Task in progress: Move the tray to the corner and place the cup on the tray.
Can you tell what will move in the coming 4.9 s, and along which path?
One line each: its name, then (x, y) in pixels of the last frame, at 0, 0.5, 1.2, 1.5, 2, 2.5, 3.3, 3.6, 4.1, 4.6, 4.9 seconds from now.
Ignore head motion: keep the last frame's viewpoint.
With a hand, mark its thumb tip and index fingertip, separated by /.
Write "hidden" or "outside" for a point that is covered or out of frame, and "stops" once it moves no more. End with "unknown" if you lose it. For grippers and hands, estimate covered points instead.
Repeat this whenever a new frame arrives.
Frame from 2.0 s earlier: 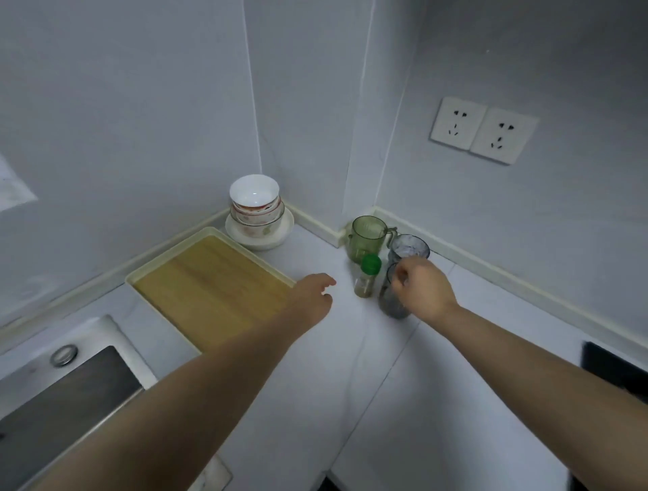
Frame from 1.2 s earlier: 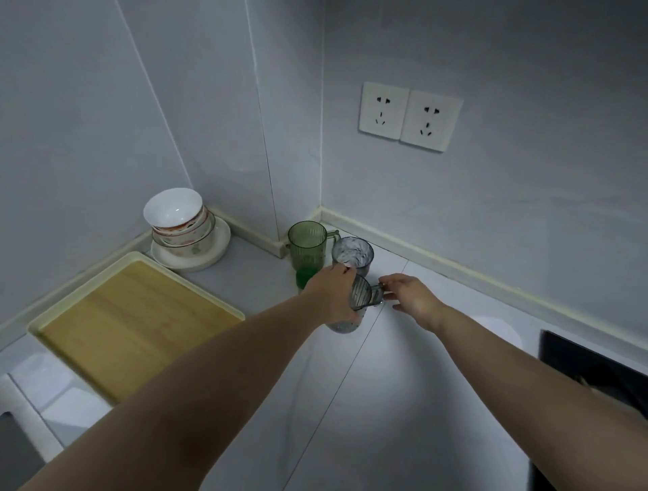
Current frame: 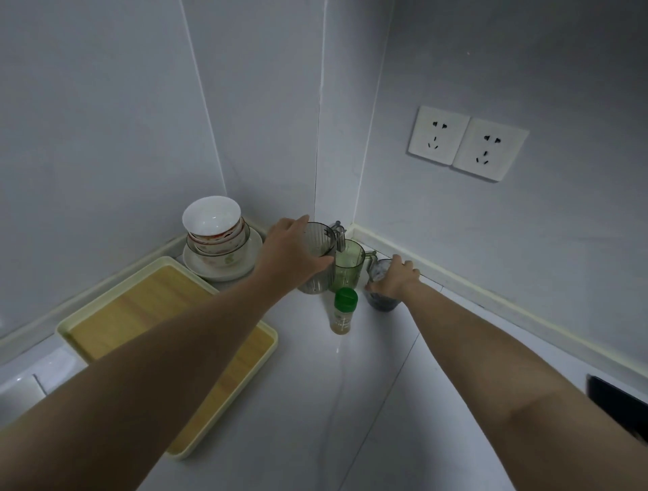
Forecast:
gray ribbed cup with handle: (316, 257) (311, 274) (193, 312) (154, 320) (150, 293) (149, 274) (153, 269) (149, 269) stops
short gray textured glass: (383, 284) (392, 270) (259, 283) (215, 308) (197, 303) (183, 291) (184, 285) stops
spice jar with green lid: (343, 310) (343, 310) (343, 310) (343, 310) (343, 310) (343, 310) (343, 310) (343, 310) (343, 310) (339, 312) (328, 293)
left hand: (332, 255)/(304, 211) (325, 275)/(299, 230) (204, 308)/(176, 276) (161, 319)/(132, 288) (151, 297)/(128, 258) (155, 273)/(128, 246) (151, 286)/(132, 249) (140, 285)/(128, 251) (193, 283)/(201, 264) (303, 315)/(299, 291) (326, 312)/(322, 304)
right hand: (361, 284)/(394, 258) (376, 276)/(398, 242) (243, 298)/(263, 239) (200, 325)/(215, 267) (186, 317)/(197, 266) (172, 305)/(181, 258) (171, 303)/(187, 258) (170, 304)/(187, 251) (271, 285)/(275, 265) (337, 313)/(345, 305) (325, 290)/(329, 292)

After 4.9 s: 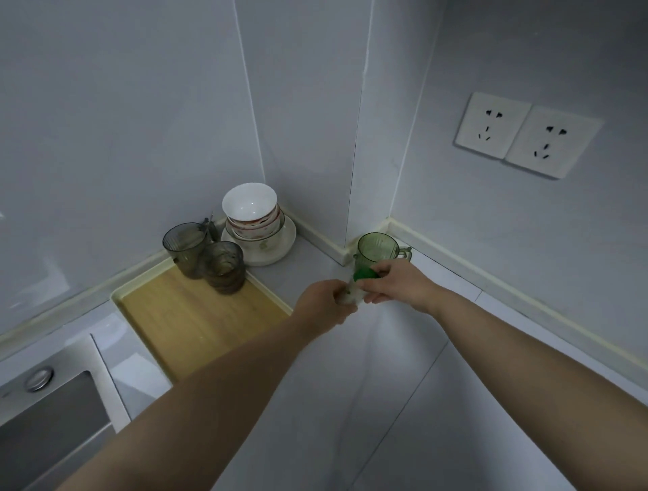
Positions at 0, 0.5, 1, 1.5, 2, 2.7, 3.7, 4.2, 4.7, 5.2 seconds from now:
green cup with handle: (376, 253) (372, 261) (317, 267) (241, 299) (240, 296) (280, 275) (196, 327) (191, 321) (123, 288) (135, 269)
spice jar with green lid: (357, 286) (317, 281) (254, 303) (172, 315) (169, 309) (235, 292) (240, 279) (246, 284) (197, 295) (187, 273)
left hand: (354, 306)/(351, 297) (320, 294)/(314, 283) (263, 314)/(255, 302) (188, 322)/(179, 311) (184, 317)/(175, 304) (249, 304)/(245, 290) (161, 339)/(175, 313) (207, 331)/(187, 289) (148, 287)/(113, 274) (162, 275)/(122, 261)
right hand: (354, 283)/(358, 285) (361, 266)/(386, 231) (304, 278)/(327, 244) (232, 313)/(240, 273) (235, 306)/(239, 257) (276, 289)/(282, 251) (186, 342)/(209, 283) (243, 283)/(242, 265) (181, 301)/(187, 276) (166, 267)/(179, 249)

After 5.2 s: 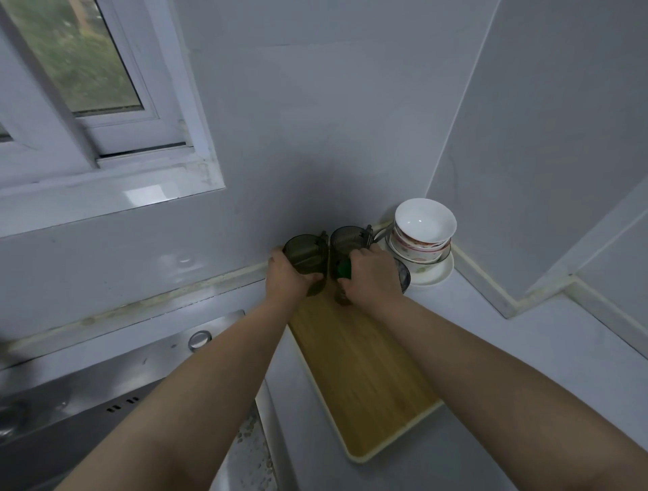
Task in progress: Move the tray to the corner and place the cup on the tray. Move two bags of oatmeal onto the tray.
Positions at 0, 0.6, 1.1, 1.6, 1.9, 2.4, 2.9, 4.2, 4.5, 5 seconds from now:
green cup with handle: (306, 263) (313, 261) (312, 288) (312, 288) hidden hidden hidden hidden hidden hidden
left hand: (323, 274)/(287, 249) (317, 286)/(313, 294) (454, 347)/(463, 286) unknown
right hand: (336, 270)/(348, 254) (362, 275)/(374, 255) (522, 350)/(531, 316) unknown

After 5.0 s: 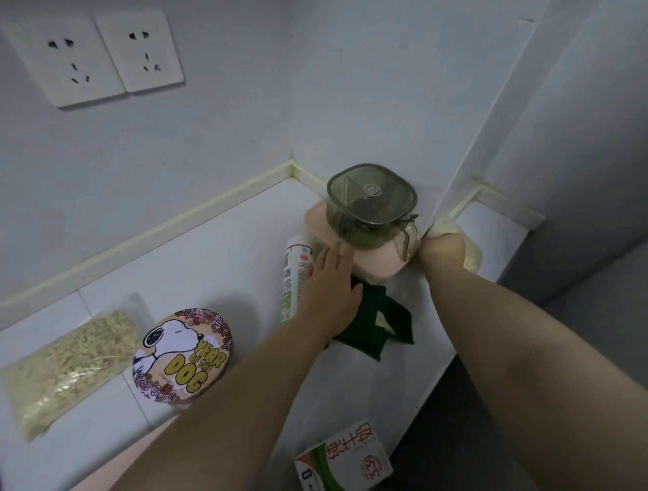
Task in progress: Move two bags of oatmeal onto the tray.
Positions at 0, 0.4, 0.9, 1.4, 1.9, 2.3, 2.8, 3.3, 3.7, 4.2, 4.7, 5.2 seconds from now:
clear zip bag of oatmeal: (459, 246) (447, 283) (349, 290) (174, 284) (120, 275) (102, 298) (116, 311) (78, 365) outside hidden hidden hidden
clear zip bag of oatmeal: (73, 368) (73, 368) (73, 368) (73, 368) (73, 368) (88, 360) (71, 395) outside outside hidden hidden hidden
left hand: (360, 277)/(349, 239) (353, 300)/(345, 252) (342, 350)/(320, 273) (168, 337)/(158, 305) (13, 341)/(25, 330) (71, 379)/(57, 333) (64, 411)/(44, 395) outside outside unknown
right hand: (423, 242)/(427, 246) (477, 260)/(477, 257) (393, 242)/(377, 237) (164, 288)/(165, 281) (95, 252)/(109, 262) (66, 276)/(86, 292) (66, 300)/(112, 303) (23, 369)/(66, 361) outside unknown

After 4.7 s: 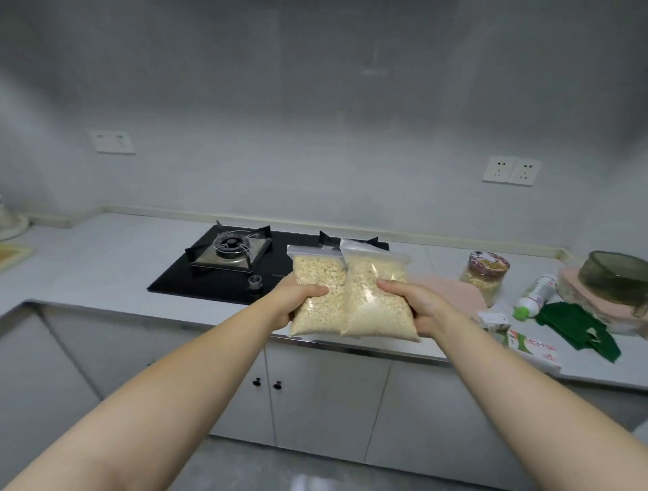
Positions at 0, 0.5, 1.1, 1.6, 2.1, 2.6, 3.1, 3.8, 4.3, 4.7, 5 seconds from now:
clear zip bag of oatmeal: (378, 294) (200, 278) (118, 268) (73, 249) (28, 255) outside outside outside outside stops
clear zip bag of oatmeal: (318, 293) (98, 288) (11, 271) outside outside outside outside outside stops
left hand: (328, 292)/(324, 276) (109, 293)/(109, 275) (19, 249)/(23, 251) outside outside outside outside outside outside outside outside
right hand: (373, 285)/(368, 287) (158, 284)/(166, 273) (61, 246)/(71, 248) (26, 214)/(36, 220) outside outside outside outside outside outside outside

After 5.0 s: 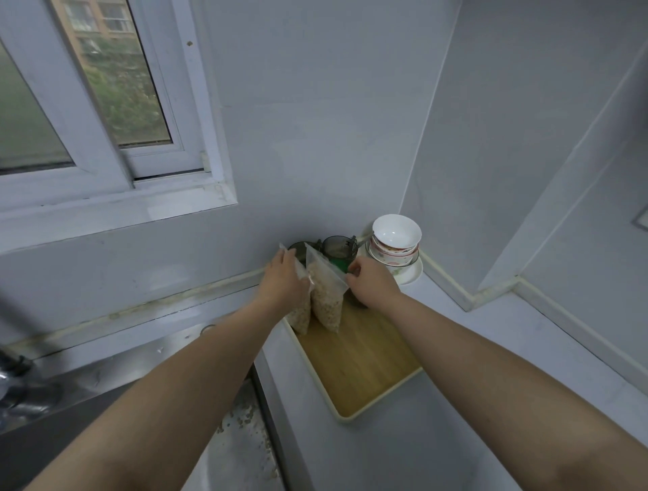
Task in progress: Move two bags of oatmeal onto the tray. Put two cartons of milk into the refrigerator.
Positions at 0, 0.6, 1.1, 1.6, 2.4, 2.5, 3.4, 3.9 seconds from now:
clear zip bag of oatmeal: (327, 290) (317, 275) (317, 275) hidden hidden hidden hidden hidden
left hand: (305, 275)/(293, 249) (389, 304)/(394, 256) outside unknown
right hand: (347, 273)/(349, 268) (438, 310)/(438, 278) outside unknown

